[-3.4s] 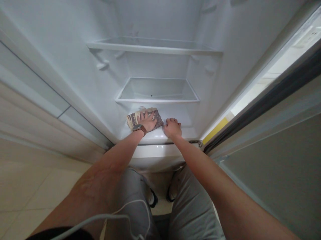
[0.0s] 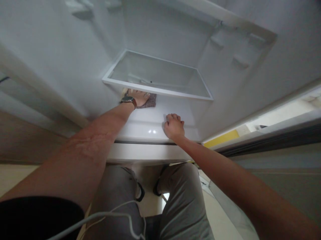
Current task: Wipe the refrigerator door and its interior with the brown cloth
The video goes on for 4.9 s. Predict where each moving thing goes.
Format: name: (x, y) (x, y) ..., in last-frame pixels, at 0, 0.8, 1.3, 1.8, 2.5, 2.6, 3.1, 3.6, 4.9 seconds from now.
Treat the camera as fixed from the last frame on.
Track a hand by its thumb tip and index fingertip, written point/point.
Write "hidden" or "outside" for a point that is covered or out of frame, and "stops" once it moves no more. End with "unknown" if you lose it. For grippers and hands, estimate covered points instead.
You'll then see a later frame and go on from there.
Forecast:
brown patterned cloth: (140, 99) (138, 111) (137, 111) (136, 113) (136, 114) (136, 114) (137, 113) (136, 114) hidden
left hand: (150, 94)/(146, 91) (149, 111)/(145, 102) (149, 111)/(145, 102) (149, 113)/(145, 105) (149, 114)/(145, 105) unknown
right hand: (168, 122)/(166, 119) (168, 123)/(167, 119) (167, 123)/(167, 119) (167, 123)/(167, 119) (167, 122)/(167, 119) (167, 122)/(167, 119) (167, 123)/(167, 119) (158, 134)/(154, 130) (144, 144)/(140, 146)

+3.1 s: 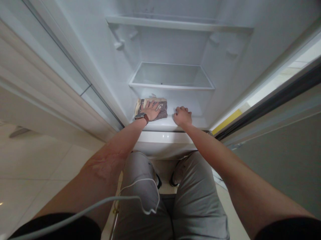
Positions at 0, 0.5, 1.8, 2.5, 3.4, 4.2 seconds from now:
brown patterned cloth: (151, 109) (151, 109) hidden (156, 99) (162, 110) (164, 103)
right hand: (176, 114)/(176, 112) (168, 123)/(166, 120) (158, 131)/(155, 133) stops

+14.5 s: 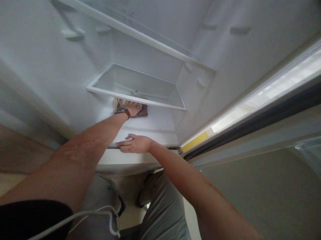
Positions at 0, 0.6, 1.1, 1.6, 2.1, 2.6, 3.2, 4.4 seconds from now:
brown patterned cloth: (131, 107) (122, 113) (121, 119) (118, 124) (120, 122) hidden hidden (119, 122)
left hand: (143, 106)/(139, 100) (135, 113)/(131, 105) (133, 120)/(130, 112) (137, 129)/(130, 117) (137, 125)/(130, 115) unknown
right hand: (127, 148)/(124, 150) (131, 147)/(124, 151) (129, 152)/(123, 155) (150, 131)/(149, 129) (149, 131)/(149, 129) (149, 132)/(149, 129) (149, 132)/(150, 122) (149, 132)/(149, 127)

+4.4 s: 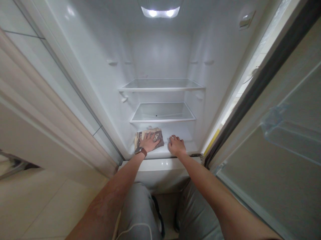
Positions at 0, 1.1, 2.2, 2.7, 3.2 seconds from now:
brown patterned cloth: (148, 139) (148, 140) (148, 139) (147, 123) (181, 120)
left hand: (160, 140)/(155, 133) (160, 140)/(155, 133) (157, 142)/(158, 137) (138, 121)/(143, 116) (173, 118)/(177, 113)

